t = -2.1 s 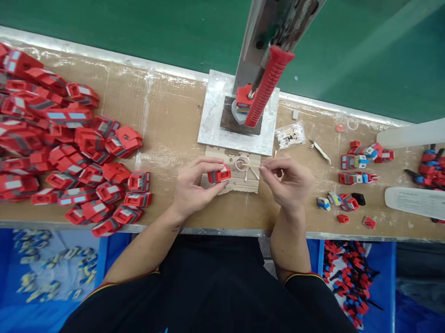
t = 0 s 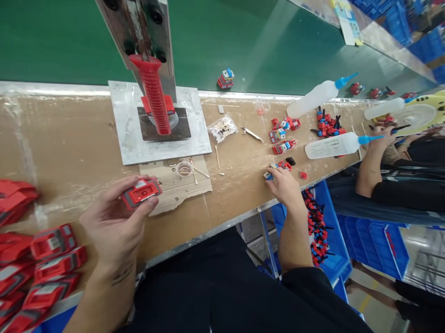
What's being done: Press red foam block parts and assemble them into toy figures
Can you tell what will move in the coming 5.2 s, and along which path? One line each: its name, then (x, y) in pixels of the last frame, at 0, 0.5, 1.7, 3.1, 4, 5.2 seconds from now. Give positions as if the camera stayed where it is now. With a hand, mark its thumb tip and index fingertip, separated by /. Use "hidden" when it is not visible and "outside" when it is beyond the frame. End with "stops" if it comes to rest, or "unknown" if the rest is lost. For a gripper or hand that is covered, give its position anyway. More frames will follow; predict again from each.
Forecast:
red toy body block with grey stripes: (141, 193) (167, 199) (166, 208) (169, 201) (177, 222) (82, 152)
blue, white and yellow toy head: (268, 176) (201, 188) (167, 218) (169, 215) (179, 253) (20, 219)
left hand: (164, 196)/(136, 182) (184, 211)/(170, 188) (170, 220)/(177, 193) (174, 209)/(183, 188) (202, 261)/(182, 211) (146, 199)/(105, 147)
right hand: (270, 181)/(266, 173) (205, 200)/(200, 178) (182, 227)/(156, 203) (177, 215)/(168, 201) (194, 253)/(173, 208) (178, 179)/(168, 142)

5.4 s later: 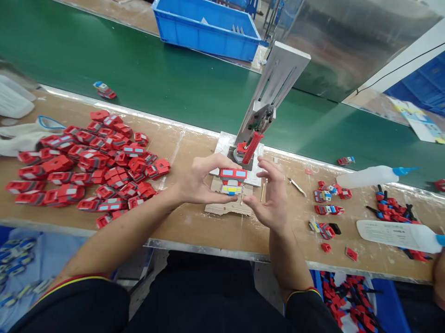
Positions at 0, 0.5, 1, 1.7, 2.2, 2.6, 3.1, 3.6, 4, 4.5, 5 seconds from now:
red toy body block with grey stripes: (233, 175) (234, 157) (232, 156) (245, 177) (231, 142) (240, 145) (245, 148) stops
blue, white and yellow toy head: (232, 190) (231, 167) (229, 165) (234, 186) (230, 150) hidden hidden hidden hidden hidden hidden
assembled red toy figure: (242, 148) (242, 148) (242, 148) (256, 173) (280, 141) (317, 155) stops
red-handled press lever: (252, 148) (252, 148) (321, 50) (300, 47) (300, 47) (300, 47) (287, 128) (263, 153) (258, 155) (252, 150) (253, 147)
left hand: (234, 198)/(239, 172) (227, 175)/(237, 163) (228, 173)/(240, 159) (233, 200)/(246, 179) (235, 153)/(231, 138) (240, 155)/(238, 141) (243, 157)/(244, 144) (244, 156)/(246, 145) (243, 157)/(246, 145) (241, 157)/(245, 145) (210, 155)/(216, 137)
right hand: (246, 193)/(260, 162) (240, 175)/(236, 163) (327, 101)/(347, 14) (255, 183)/(261, 172) (281, 142)/(277, 134) (310, 109)/(316, 93) (272, 125)/(276, 105) (260, 170)/(260, 153) (244, 166)/(244, 164) (237, 163)/(241, 160) (267, 172)/(267, 166)

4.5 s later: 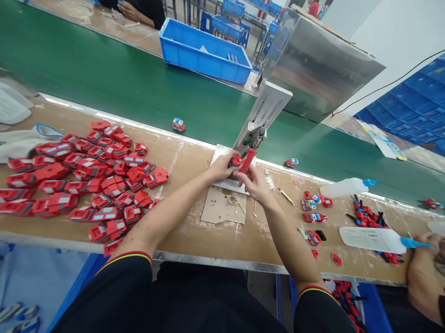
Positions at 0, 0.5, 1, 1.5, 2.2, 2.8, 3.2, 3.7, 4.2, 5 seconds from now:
red toy body block with grey stripes: (160, 176) (168, 175) (177, 173) (213, 176) (221, 189) (219, 196) (222, 203) (222, 204) (222, 204) (220, 200)
wooden cotton swab: (241, 205) (241, 205) (241, 205) (237, 199) (240, 200) (250, 199) (233, 204) (229, 204) (234, 205) (238, 202)
left hand: (236, 168)/(239, 158) (208, 166)/(213, 150) (181, 183)/(185, 170) (216, 184)/(208, 168) (227, 198)/(222, 184) (220, 186)/(223, 192) (225, 186)/(228, 205) (226, 187)/(228, 206) (227, 188)/(228, 205) (224, 186)/(224, 202)
right hand: (234, 174)/(236, 172) (260, 182)/(259, 177) (252, 199)/(250, 196) (237, 196)/(233, 200) (238, 199)/(238, 203) (259, 195)/(263, 200) (240, 201)/(244, 205) (234, 202)/(239, 206) (236, 203)/(241, 207) (238, 199)/(238, 204)

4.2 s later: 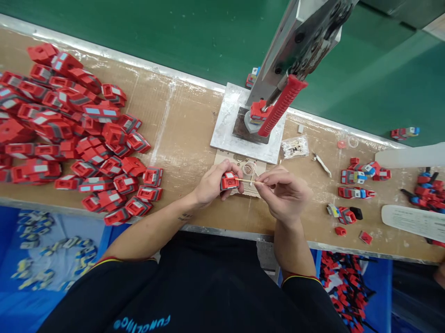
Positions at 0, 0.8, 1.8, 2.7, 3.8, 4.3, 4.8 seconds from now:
red toy body block with grey stripes: (230, 182) (226, 177) (230, 183) (228, 178) (234, 170) (241, 175) (235, 193)
blue, white and yellow toy head: (332, 210) (332, 210) (332, 210) (332, 210) (299, 193) (267, 188) (250, 199)
wooden cotton swab: (248, 181) (254, 172) (243, 189) (262, 176) (256, 174) stops
left hand: (238, 157)/(240, 179) (234, 154)/(234, 175) (241, 160)/(239, 181) (234, 157)/(236, 177) (243, 184)/(234, 160) (245, 188)/(250, 165) (236, 206)/(253, 191)
right hand: (252, 181)/(259, 188) (254, 170)/(255, 176) (248, 188)/(255, 194) (268, 176)/(271, 183) (295, 200)/(305, 183) (255, 208)/(265, 178) (235, 220)/(240, 191)

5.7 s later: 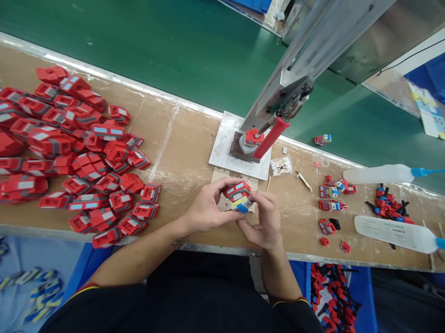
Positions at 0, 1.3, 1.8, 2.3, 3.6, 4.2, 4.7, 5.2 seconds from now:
red toy body block with grey stripes: (253, 137) (253, 137) (253, 137) (253, 137) (269, 188) (289, 177) (315, 118) (317, 95)
blue, white and yellow toy head: hidden hidden hidden hidden (286, 213) (305, 198) (369, 127) (404, 92)
red toy body block with grey stripes: (237, 191) (251, 209) (242, 169) (236, 146) (242, 191) (249, 149) (250, 134) (251, 134)
blue, white and yellow toy head: (242, 205) (262, 236) (247, 185) (239, 161) (250, 213) (258, 167) (255, 149) hidden
red-handled press lever: (270, 139) (270, 139) (270, 139) outside outside outside outside outside
left hand: (248, 217)/(245, 181) (247, 247)/(251, 202) unknown
right hand: (236, 212)/(245, 197) (246, 231)/(247, 198) (246, 173)/(245, 150) unknown

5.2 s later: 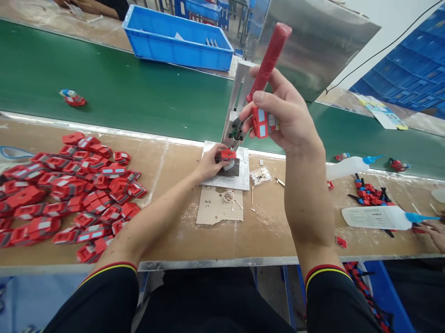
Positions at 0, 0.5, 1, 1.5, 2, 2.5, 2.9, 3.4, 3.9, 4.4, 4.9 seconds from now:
red toy body block with grey stripes: (259, 122) (256, 184) (252, 188) (254, 187) (249, 175) (260, 185) (245, 216) (241, 235) (241, 236) (241, 239) (236, 243)
blue, white and yellow toy head: (273, 121) (260, 182) hidden hidden hidden (254, 194) (245, 229) (241, 246) (241, 245) (243, 248) (237, 254)
red-handled press lever: (269, 61) (239, 160) (237, 160) (234, 158) stops
left hand: (228, 163)/(227, 150) (229, 163)/(230, 151) (229, 163)/(231, 150) (228, 163)/(231, 150) (227, 163)/(232, 152) (226, 163)/(230, 149) (238, 234)/(233, 208) (242, 257)/(240, 224) (244, 254)/(241, 225) (243, 257)/(241, 230) (244, 275)/(233, 233)
right hand: (249, 99)/(249, 81) (238, 191)/(231, 163) (232, 181)/(234, 176) (237, 180)/(237, 175) (229, 176)/(229, 177) (257, 178)/(253, 165) (272, 211)/(245, 212) (257, 221)/(241, 231) (253, 217)/(244, 231) (253, 217)/(242, 232) (250, 221)/(237, 236)

